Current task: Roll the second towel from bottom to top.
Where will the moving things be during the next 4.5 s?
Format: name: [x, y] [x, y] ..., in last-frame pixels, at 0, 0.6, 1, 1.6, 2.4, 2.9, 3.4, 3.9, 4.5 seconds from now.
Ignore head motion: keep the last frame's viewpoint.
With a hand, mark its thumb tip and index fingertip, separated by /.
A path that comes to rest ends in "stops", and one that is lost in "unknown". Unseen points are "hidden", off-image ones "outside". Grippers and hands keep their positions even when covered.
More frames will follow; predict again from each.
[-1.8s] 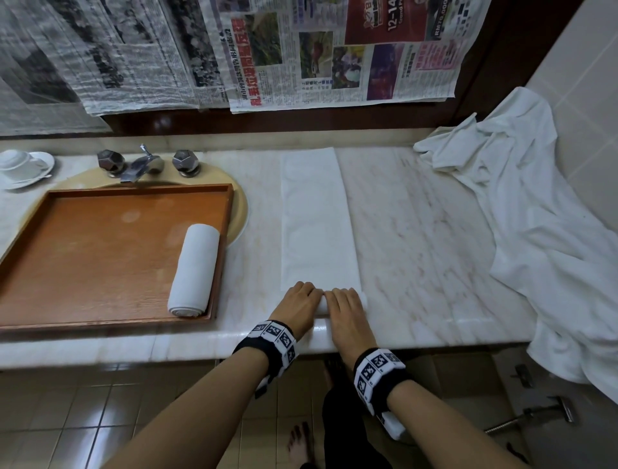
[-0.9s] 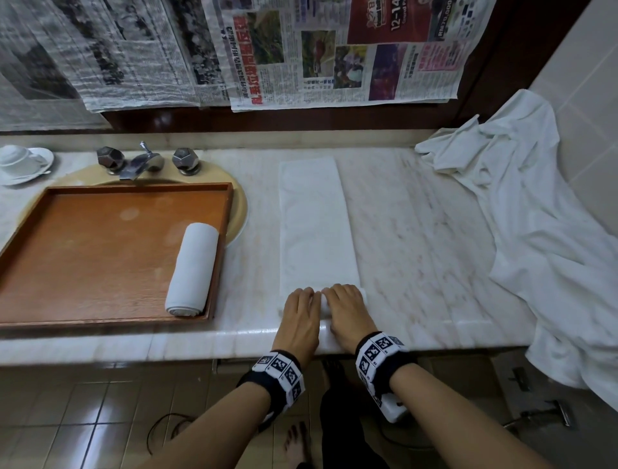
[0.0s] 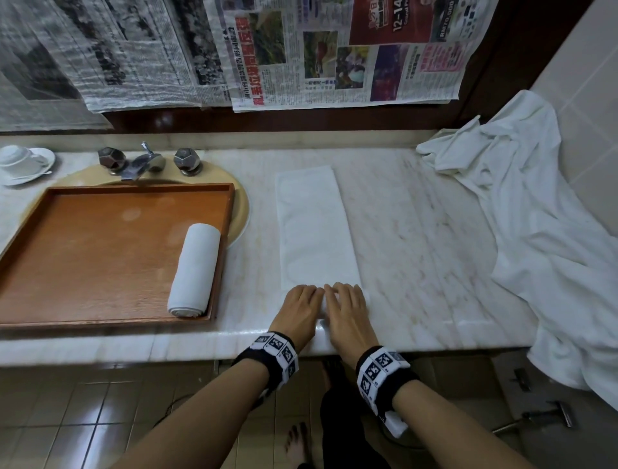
white hand towel: [316, 244] [315, 246] [315, 250] [314, 253] [311, 258] [312, 261] [311, 269] stops
right hand: [333, 320]/[330, 294] [333, 315]/[328, 294] [333, 308]/[324, 298] [336, 306]/[323, 291] [332, 315]/[326, 295] [333, 306]/[322, 290] [335, 307]/[322, 289] [331, 319]/[323, 288] [325, 310]/[323, 288]

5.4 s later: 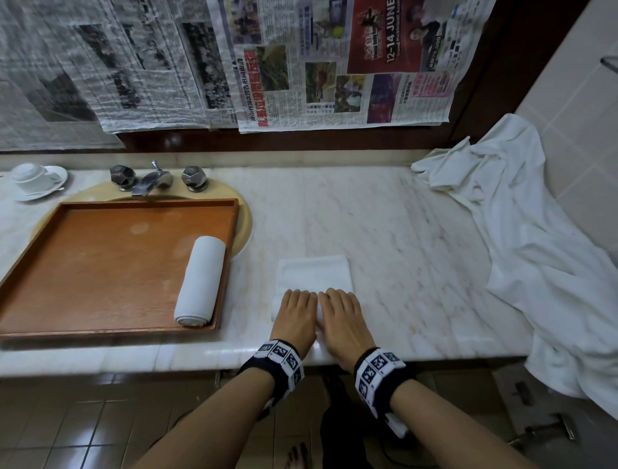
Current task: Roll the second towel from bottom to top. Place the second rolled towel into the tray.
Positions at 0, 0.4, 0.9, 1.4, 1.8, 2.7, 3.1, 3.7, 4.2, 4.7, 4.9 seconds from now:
white hand towel: [316, 284] [316, 285] [319, 288] [319, 286] [319, 280] [277, 257] [154, 254] [162, 275] [166, 276] [159, 278] [152, 278]
left hand: [306, 325]/[312, 305] [301, 328]/[311, 297] [305, 320]/[312, 302] [311, 322]/[306, 280] [311, 308]/[304, 270] [278, 282]/[272, 252] [183, 262]/[162, 257] [183, 268]/[167, 277] [183, 268]/[175, 285] [164, 247]/[153, 258] [228, 219]/[217, 213]
right hand: [323, 328]/[324, 300] [335, 312]/[320, 294] [327, 314]/[326, 296] [324, 284]/[320, 279] [332, 306]/[324, 262] [283, 282]/[290, 251] [195, 273]/[213, 240] [197, 276]/[218, 268] [199, 276]/[221, 266] [204, 265]/[210, 275] [254, 242]/[256, 241]

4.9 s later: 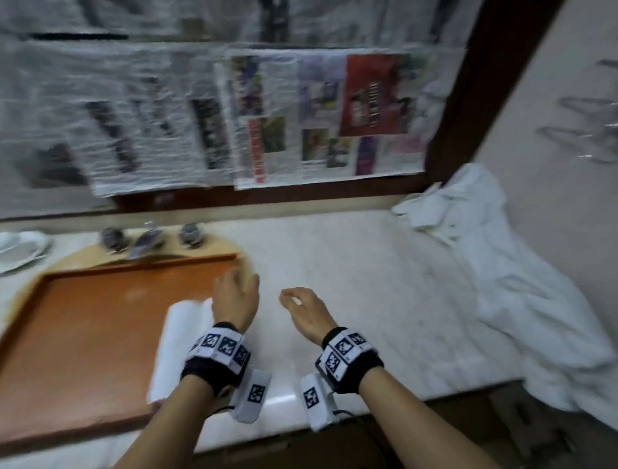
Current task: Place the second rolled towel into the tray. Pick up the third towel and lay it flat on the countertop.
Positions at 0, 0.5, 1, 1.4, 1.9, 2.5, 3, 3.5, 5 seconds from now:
white hand towel: [502, 256] [502, 256] [527, 262] [462, 124] [334, 155] [374, 150] [393, 162] [407, 163] [343, 317]
left hand: [248, 278]/[234, 272] [521, 289]/[526, 271] [561, 257]/[560, 257] [478, 52]/[476, 54] outside outside outside outside [306, 300]/[290, 287]
right hand: [277, 299]/[275, 297] [554, 314]/[579, 297] [583, 289]/[599, 286] outside outside outside outside outside [393, 293]/[401, 277]

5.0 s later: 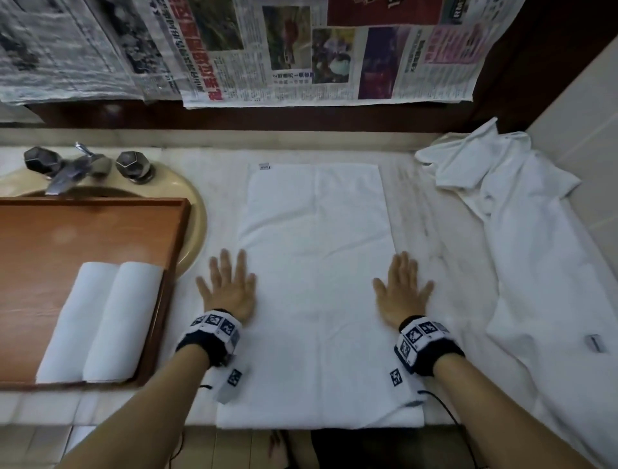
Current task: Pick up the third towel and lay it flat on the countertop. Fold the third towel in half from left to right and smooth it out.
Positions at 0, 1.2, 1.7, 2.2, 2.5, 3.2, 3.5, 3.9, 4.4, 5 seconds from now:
white hand towel: [318, 285] [317, 290] [316, 291] [317, 292] [318, 291] [321, 277] [320, 271] [321, 264] [322, 254] [322, 256]
left hand: [257, 274]/[244, 252] [304, 359]/[297, 325] [258, 355]/[246, 322] [273, 316]/[260, 290] [299, 288]/[292, 264] [276, 225]/[257, 214] [270, 214]/[254, 201] [285, 193]/[276, 181] [316, 185]/[317, 171] [278, 184]/[268, 167]
right hand: [375, 279]/[393, 257] [320, 363]/[324, 329] [375, 356]/[394, 328] [349, 321]/[373, 295] [328, 293]/[337, 263] [342, 239]/[370, 217] [349, 221]/[375, 205] [341, 204]/[361, 184] [321, 194]/[323, 174] [355, 189]/[364, 169]

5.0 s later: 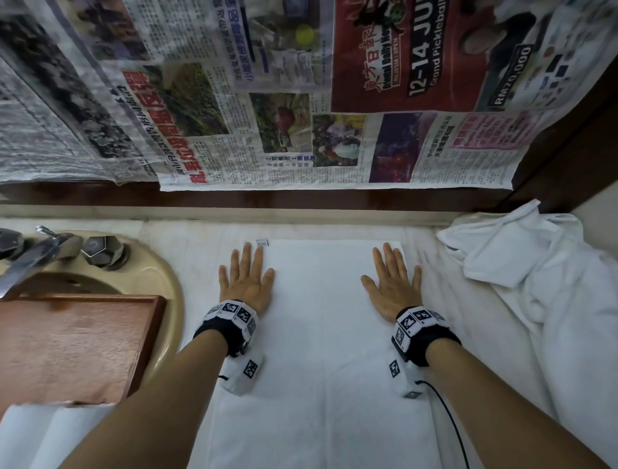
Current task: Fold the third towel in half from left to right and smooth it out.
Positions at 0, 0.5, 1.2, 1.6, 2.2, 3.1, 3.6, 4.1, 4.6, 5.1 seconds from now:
white hand towel: [324, 366] [324, 392] [326, 415] [326, 422] [326, 444] [326, 435] [330, 401] [329, 379] [328, 390] [311, 420]
left hand: [272, 270]/[262, 247] [315, 328]/[311, 298] [248, 380]/[232, 347] [245, 433]/[234, 392] outside [308, 459]/[301, 410] [318, 346]/[310, 316] [282, 303]/[274, 276] [283, 306]/[274, 277] [383, 390]/[362, 407]
right hand: [365, 277]/[376, 250] [321, 353]/[324, 313] [388, 394]/[411, 357] [386, 445]/[407, 401] outside outside/[323, 413] [325, 350]/[327, 314] [372, 276]/[380, 252] [387, 254]/[388, 252] [334, 248]/[332, 248]

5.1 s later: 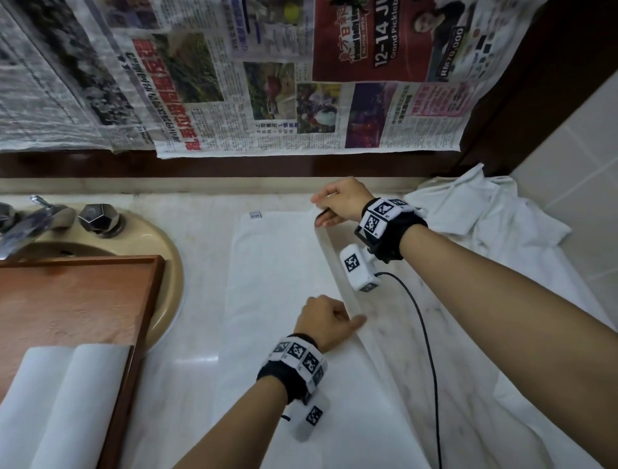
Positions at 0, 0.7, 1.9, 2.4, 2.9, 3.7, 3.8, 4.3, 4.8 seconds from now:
white hand towel: [304, 343] [284, 352] [269, 331] [270, 326] [267, 338] [264, 363] [264, 369] [263, 387] [260, 399]
left hand: [363, 315]/[346, 331] [279, 294]/[267, 317] [224, 284]/[225, 295] [228, 286]/[230, 303] [226, 285]/[222, 301] [276, 432]/[294, 417] [257, 445]/[275, 426] outside outside
right hand: [318, 203]/[315, 204] [292, 199]/[286, 203] [258, 214]/[257, 212] [245, 247]/[243, 219] [279, 265]/[282, 237] [302, 390]/[304, 335] [303, 398]/[304, 339] [304, 459]/[304, 373] [305, 458]/[304, 375]

